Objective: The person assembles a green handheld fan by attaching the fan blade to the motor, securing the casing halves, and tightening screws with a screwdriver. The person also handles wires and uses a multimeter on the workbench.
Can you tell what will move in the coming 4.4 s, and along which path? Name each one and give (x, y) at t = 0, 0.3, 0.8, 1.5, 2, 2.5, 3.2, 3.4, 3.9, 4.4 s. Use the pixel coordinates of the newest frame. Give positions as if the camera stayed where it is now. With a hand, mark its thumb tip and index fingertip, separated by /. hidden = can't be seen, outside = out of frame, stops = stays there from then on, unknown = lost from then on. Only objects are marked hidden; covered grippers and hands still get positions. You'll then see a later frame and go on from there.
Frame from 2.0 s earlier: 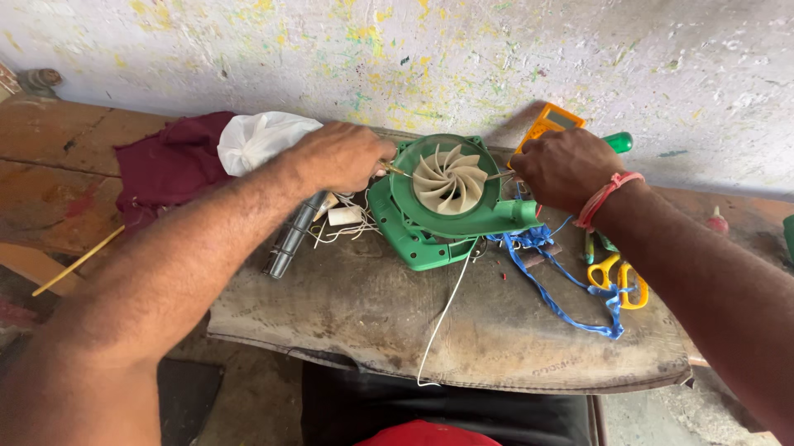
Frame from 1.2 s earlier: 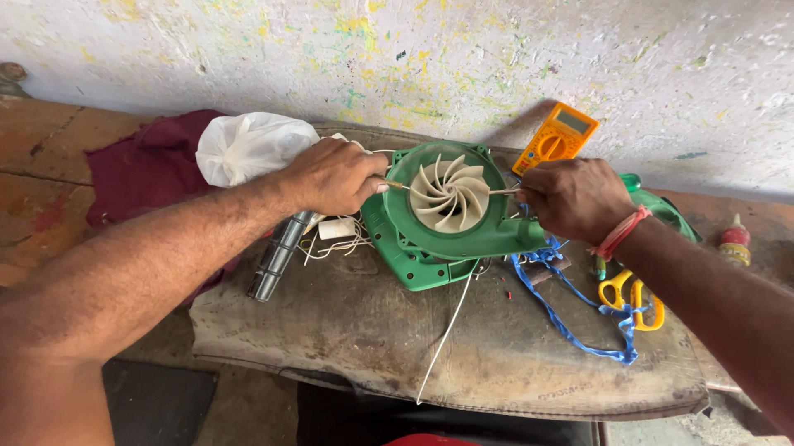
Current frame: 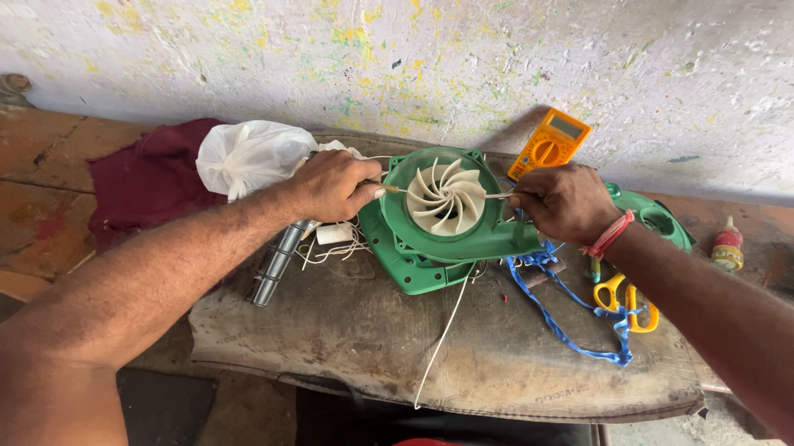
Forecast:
cream plastic fan impeller: (445, 198) (445, 197) (419, 371) hidden hidden hidden hidden outside (612, 244) (564, 227)
green-handled screwdriver: (561, 193) (563, 192) (542, 205) (609, 277) stops
small yellow tester screwdriver: (385, 187) (384, 186) (390, 187) (351, 239) (356, 239) (354, 238) (359, 236) (357, 236) stops
left hand: (380, 193)/(367, 190) (379, 192)/(366, 188) (395, 190)/(380, 192) (366, 245)/(353, 239) (366, 247)/(356, 237) (362, 247)/(353, 237) (366, 247)/(357, 236) (365, 247)/(356, 236) (360, 246)/(352, 231) (357, 245)/(352, 230)
right hand: (516, 202)/(520, 200) (517, 203)/(519, 203) (515, 211)/(529, 208) (568, 329)/(574, 319) (457, 356)/(468, 358) (444, 348)/(451, 338) (464, 441)/(451, 405) outside (643, 245)/(664, 218) (550, 340)/(562, 322)

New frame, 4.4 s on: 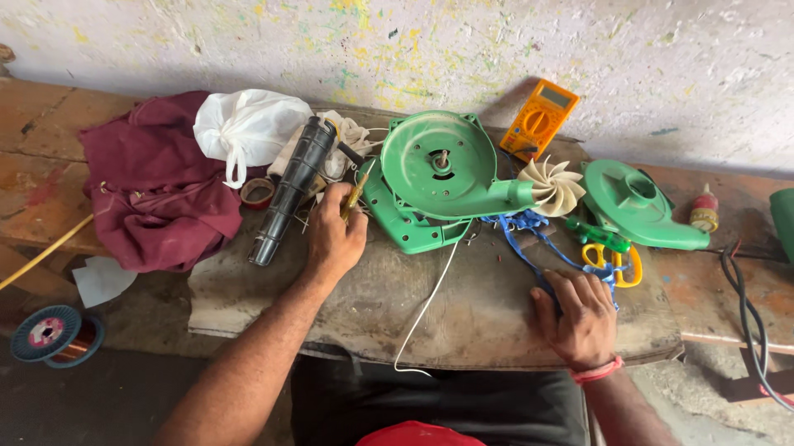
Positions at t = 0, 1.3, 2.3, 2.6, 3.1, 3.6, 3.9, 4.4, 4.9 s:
green blower motor body: (438, 178) (438, 178) (438, 178) (438, 178) (441, 180) (430, 178) (409, 194) (426, 181) (447, 163)
small yellow tester screwdriver: (355, 195) (356, 196) (381, 104) hidden hidden hidden hidden hidden (378, 149)
left hand: (358, 207)/(353, 193) (363, 204)/(355, 200) (373, 129)/(374, 108) (381, 136)/(386, 113) (400, 170)/(387, 163) (434, 121)/(441, 108) (443, 156)/(455, 152) (504, 160)/(495, 161) (467, 210)/(456, 208)
right hand: (537, 289)/(548, 273) (531, 290)/(542, 271) (580, 242)/(594, 233) (580, 244)/(590, 239) (586, 238)/(605, 230) (598, 233)/(620, 227) (596, 233)/(618, 231) stops

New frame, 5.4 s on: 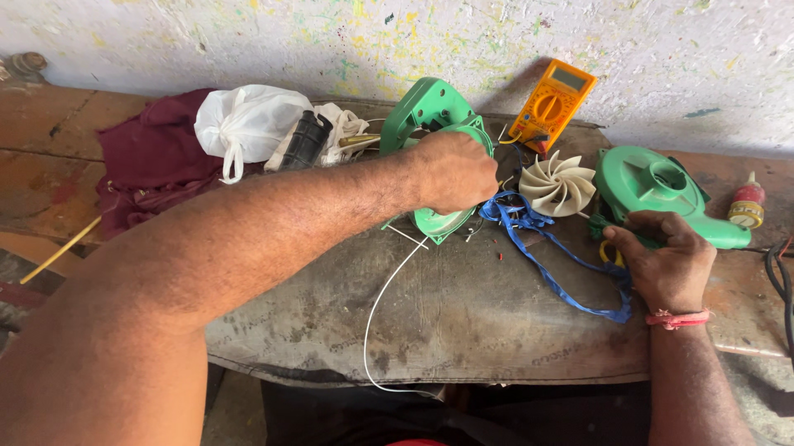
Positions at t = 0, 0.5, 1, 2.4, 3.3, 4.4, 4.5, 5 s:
green-handled screwdriver: (615, 230) (612, 228) (615, 228) (613, 229) (524, 271) (561, 233) (563, 226) (526, 225)
left hand: (458, 191)/(457, 189) (462, 192)/(457, 191) (458, 191)/(455, 190) (489, 224)/(490, 188) (506, 287)/(500, 252) (458, 253)/(458, 246) (460, 258)/(463, 246) (468, 201)/(468, 191)
right hand: (610, 230)/(635, 224) (597, 231)/(620, 220) (599, 227)/(620, 218) (601, 236)/(617, 221) (541, 286)/(564, 267) (534, 236)/(547, 202) (530, 223)/(546, 194) (509, 229)/(514, 205)

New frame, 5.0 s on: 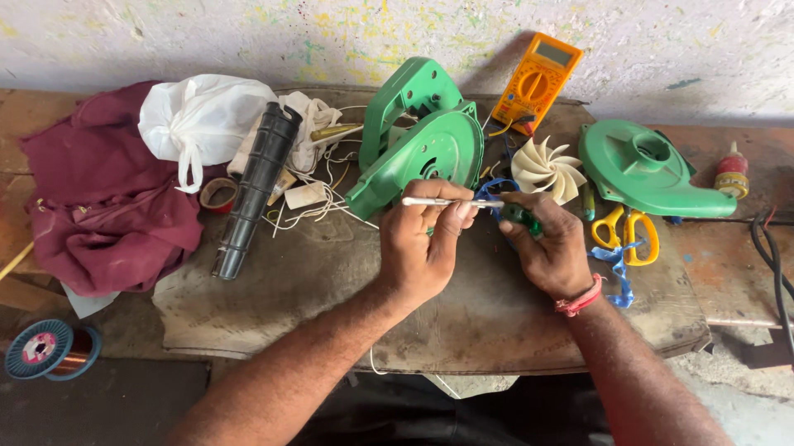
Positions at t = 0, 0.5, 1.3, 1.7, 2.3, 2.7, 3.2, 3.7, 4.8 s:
green blower motor body: (419, 141) (419, 141) (419, 141) (419, 141) (419, 141) (419, 141) (423, 154) (411, 107) (403, 99)
green-handled screwdriver: (521, 219) (521, 223) (520, 221) (506, 231) (489, 231) (536, 230) (551, 192) (549, 188) (488, 215)
left hand: (463, 205)/(462, 193) (470, 204)/(465, 198) (475, 254)/(463, 246) (462, 253)/(447, 251) (475, 242)/(457, 239) (515, 220)/(493, 200) (430, 92)/(418, 91) (372, 51)/(356, 58) (420, 169)/(373, 99)
right hand: (503, 224)/(507, 198) (498, 231)/(502, 200) (508, 224)/(512, 193) (500, 238)/(492, 207) (491, 245)/(491, 223) (515, 227)/(525, 201) (546, 203)/(560, 172) (546, 200)/(551, 181) (496, 227)/(495, 208)

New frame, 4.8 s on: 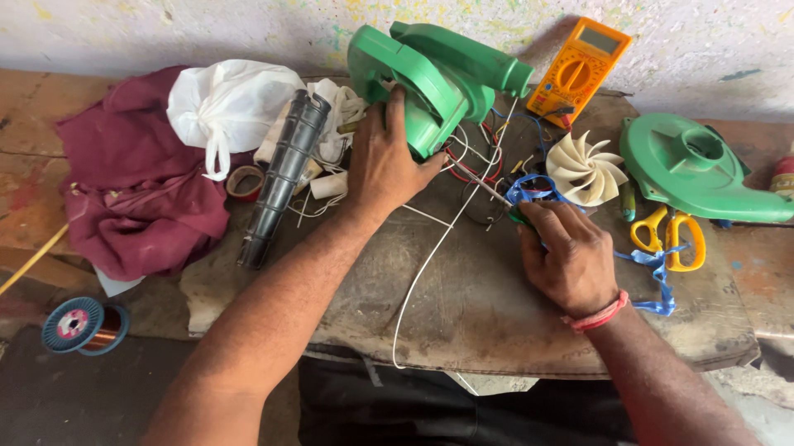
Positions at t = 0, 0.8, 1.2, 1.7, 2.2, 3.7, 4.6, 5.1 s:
green-handled screwdriver: (516, 211) (505, 202) (513, 191) (511, 194) (514, 191) stops
left hand: (444, 158)/(397, 84) (439, 161)/(395, 84) (440, 162)/(396, 88) (444, 164)/(395, 90) (443, 162)/(393, 93) (434, 167)/(439, 146) (441, 163)/(443, 151) (440, 163)/(445, 150)
right hand: (524, 224)/(524, 203) (506, 226)/(502, 200) (509, 208)/(528, 203) (512, 196)/(520, 208) (531, 194)/(530, 185) (527, 205)/(534, 191) stops

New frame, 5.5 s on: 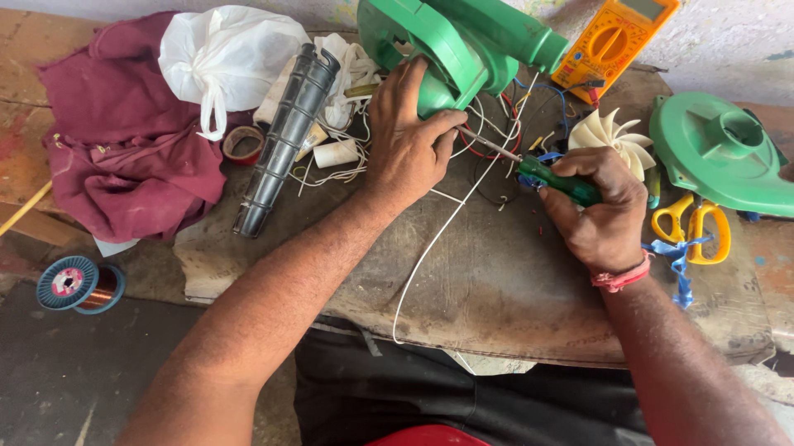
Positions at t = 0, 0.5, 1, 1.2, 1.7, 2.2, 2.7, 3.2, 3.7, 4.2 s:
green-handled screwdriver: (537, 170) (537, 171) (535, 172) (522, 181) (530, 177) (528, 177) (526, 180) (530, 174) (549, 176) (594, 154)
left hand: (455, 137)/(460, 123) (453, 137)/(459, 121) (453, 138)/(461, 121) (453, 135)/(462, 117) (453, 134)/(460, 119) (451, 140)/(460, 117) (451, 140)/(456, 114) (451, 139)/(455, 117) (465, 132)/(457, 119) (467, 176)/(478, 159)
right hand: (549, 189)/(563, 173) (550, 189)/(562, 173) (546, 192)/(555, 177) (545, 188)/(537, 174) (530, 186)/(542, 165) (528, 184)/(542, 165) (520, 191)/(536, 170) (542, 184)/(544, 171) (555, 188)/(570, 175) (587, 173)/(600, 168)

